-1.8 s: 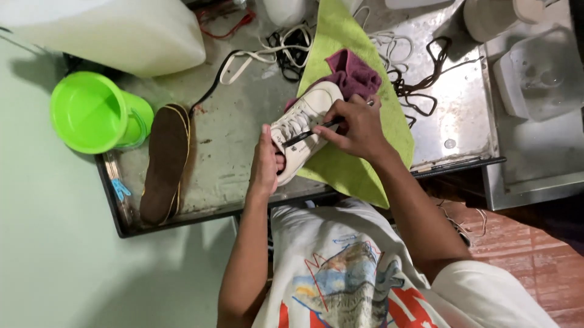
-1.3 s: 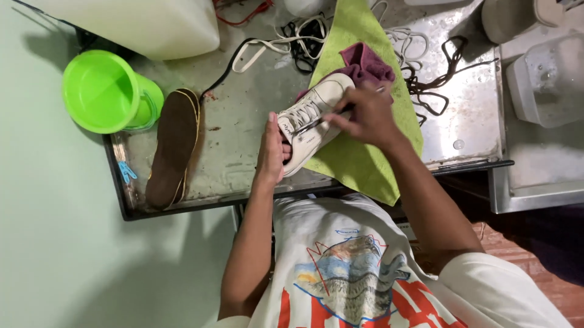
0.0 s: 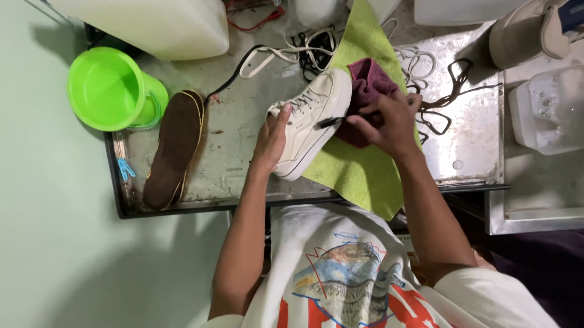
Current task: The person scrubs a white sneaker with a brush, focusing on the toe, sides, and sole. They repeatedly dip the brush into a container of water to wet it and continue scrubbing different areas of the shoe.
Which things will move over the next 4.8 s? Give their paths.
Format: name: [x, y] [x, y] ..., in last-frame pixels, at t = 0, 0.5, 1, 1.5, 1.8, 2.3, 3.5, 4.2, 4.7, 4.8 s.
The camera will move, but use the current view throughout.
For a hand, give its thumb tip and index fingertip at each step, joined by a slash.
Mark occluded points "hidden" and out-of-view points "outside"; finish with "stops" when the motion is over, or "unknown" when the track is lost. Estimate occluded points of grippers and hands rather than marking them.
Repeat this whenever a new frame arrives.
white sneaker: [308, 122] [313, 123] [317, 125] [320, 121] [320, 124] stops
black toothbrush: [351, 117] [341, 133] [350, 119] [355, 108] [351, 114] [383, 106] [366, 88] [366, 98] [366, 106] [359, 101]
left hand: [293, 96]/[290, 106] [296, 105]/[292, 116] [302, 115]/[302, 131] [300, 118]/[302, 133] [299, 119]/[303, 139] [326, 129]/[310, 149] [341, 143]/[311, 155] [344, 137]/[313, 155] stops
right hand: [351, 120]/[365, 111] [340, 134]/[353, 126] [353, 114]/[363, 113] [357, 105]/[368, 107] [353, 113]/[361, 116] [380, 105]/[390, 104] [364, 81]/[376, 86] [365, 96]/[379, 95] [366, 107]/[379, 108] [357, 99]/[370, 102]

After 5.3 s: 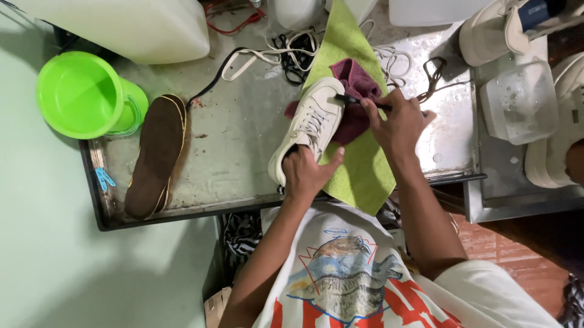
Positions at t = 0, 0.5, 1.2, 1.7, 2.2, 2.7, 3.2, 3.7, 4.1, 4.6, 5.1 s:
white sneaker: [308, 128] [314, 136] [313, 138] [320, 144] [321, 145] [321, 140] [308, 123] [317, 120] [281, 121] [291, 147] [284, 144]
black toothbrush: [368, 103] [367, 96] [369, 85] [340, 140] [344, 115] [417, 90] [580, 126] [527, 127] [539, 127] [373, 134] [328, 114]
left hand: [340, 149]/[314, 159] [370, 175]/[340, 177] [365, 171]/[338, 184] [382, 183]/[356, 193] [384, 186]/[357, 192] [377, 180]/[348, 189] [301, 128]/[299, 108] [270, 137]/[291, 121] [265, 114]/[264, 118] [307, 97]/[304, 107] [286, 87]/[285, 98]
right hand: [367, 103]/[379, 105] [362, 98]/[375, 96] [362, 83]/[379, 86] [336, 141]/[345, 135] [340, 111]/[354, 113] [412, 90]/[431, 83] outside [532, 133]/[531, 126] [554, 138]/[553, 131] [369, 134]/[377, 130] [334, 118]/[337, 112]

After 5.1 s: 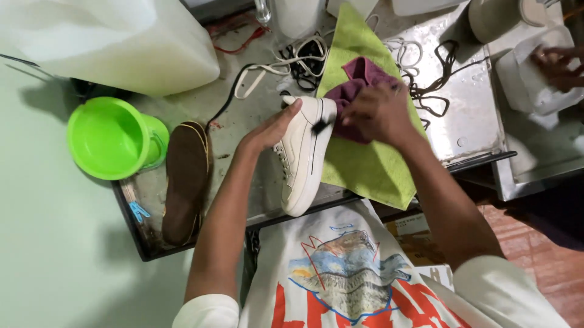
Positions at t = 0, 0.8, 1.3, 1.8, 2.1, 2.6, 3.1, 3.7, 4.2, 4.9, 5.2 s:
white sneaker: [305, 152] [311, 154] [312, 155] [313, 157] stops
black toothbrush: [343, 115] [344, 124] [345, 119] [337, 131] [340, 131] [338, 142] [357, 109] [352, 107] [342, 120] [336, 152] [341, 151]
left hand: [301, 98]/[298, 106] [316, 102]/[318, 116] [318, 103]/[317, 130] [319, 105]/[318, 119] [321, 104]/[319, 116] [319, 106]/[318, 121] [319, 105]/[312, 116] [322, 101]/[316, 118] [322, 98]/[321, 111] [331, 101]/[322, 109] [329, 101]/[316, 114]
right hand: [349, 118]/[352, 112] [345, 124]/[349, 119] [348, 121]/[351, 115] [337, 130]/[341, 124] [340, 132]/[344, 130] [334, 144]/[336, 141] [357, 110]/[357, 109] [352, 106]/[352, 104] [342, 120]/[348, 115] [332, 153]/[336, 152] [338, 151]/[340, 150]

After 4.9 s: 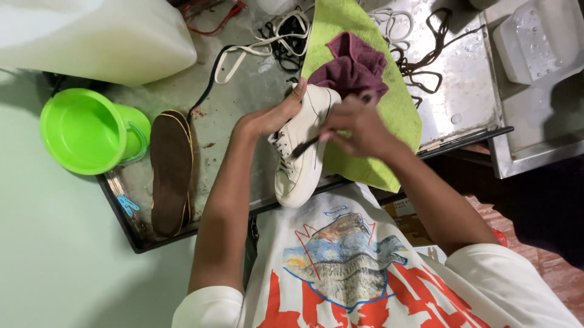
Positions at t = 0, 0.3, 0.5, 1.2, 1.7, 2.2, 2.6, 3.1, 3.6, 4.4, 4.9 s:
white sneaker: [301, 144] [301, 142] [299, 142] [299, 142] [298, 142] [297, 141] [296, 141] [296, 141] [296, 140] [297, 142] [274, 125]
black toothbrush: [322, 136] [327, 134] [340, 101] [330, 140] [335, 128] [342, 116] [340, 129] [331, 129] [351, 87] [330, 117] [534, 74]
left hand: [309, 81]/[306, 91] [306, 81]/[300, 96] [302, 83]/[297, 102] [307, 83]/[298, 102] [307, 86]/[296, 101] [302, 85]/[294, 99] [301, 87]/[289, 98] [306, 87]/[290, 102] [303, 89]/[292, 107] [303, 88]/[291, 96] [248, 113]/[249, 97]
right hand: [318, 137]/[322, 135] [323, 135]/[325, 133] [343, 107]/[344, 104] [327, 143]/[328, 139] [330, 130]/[330, 127] [344, 119]/[345, 117] [342, 129]/[342, 127] [330, 128]/[330, 127] [356, 84]/[356, 83] [331, 110]/[329, 115] [551, 78]/[542, 70]

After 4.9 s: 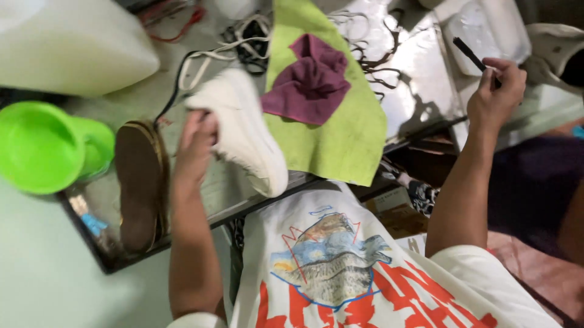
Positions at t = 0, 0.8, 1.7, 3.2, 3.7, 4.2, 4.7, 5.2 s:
white sneaker: [241, 129] [241, 134] [271, 131] [260, 141] [249, 142] [248, 144] [240, 151] [241, 151]
black toothbrush: [480, 66] [496, 29] [325, 110] [288, 130] [288, 155] [284, 163] [277, 148] [271, 143]
left hand: [212, 118]/[214, 102] [189, 124]/[232, 131] [275, 125]/[270, 132] [243, 141]/[256, 153] [229, 145]/[247, 150] [225, 151]/[242, 155] [204, 163]/[224, 168] [211, 170]/[226, 176]
right hand: [495, 68]/[487, 62] [513, 29]/[506, 26] [319, 118]/[334, 100] [278, 142]/[289, 130] [275, 173]/[286, 158] [268, 183]/[280, 169] [267, 158]/[276, 145] [262, 145]/[272, 140]

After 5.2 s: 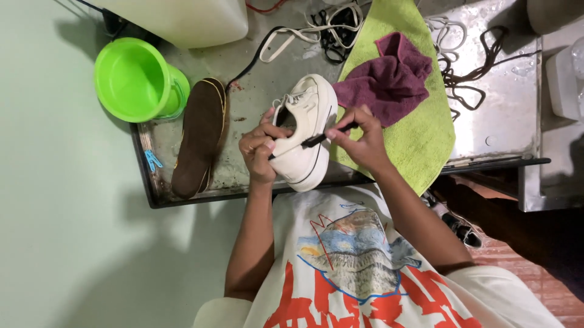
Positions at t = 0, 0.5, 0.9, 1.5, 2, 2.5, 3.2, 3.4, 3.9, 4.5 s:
black toothbrush: [335, 132] [336, 141] [338, 144] [340, 136] [344, 141] [347, 139] [327, 142] [343, 132] [327, 149] [330, 136]
right hand: [326, 132]/[336, 129] [329, 140]/[338, 141] [332, 144]/[341, 144] [325, 141]/[339, 135] [340, 143]/[350, 142] [344, 138]/[352, 141] [316, 143]/[327, 141] [331, 133]/[345, 129] [306, 154]/[321, 149] [322, 136]/[335, 133]

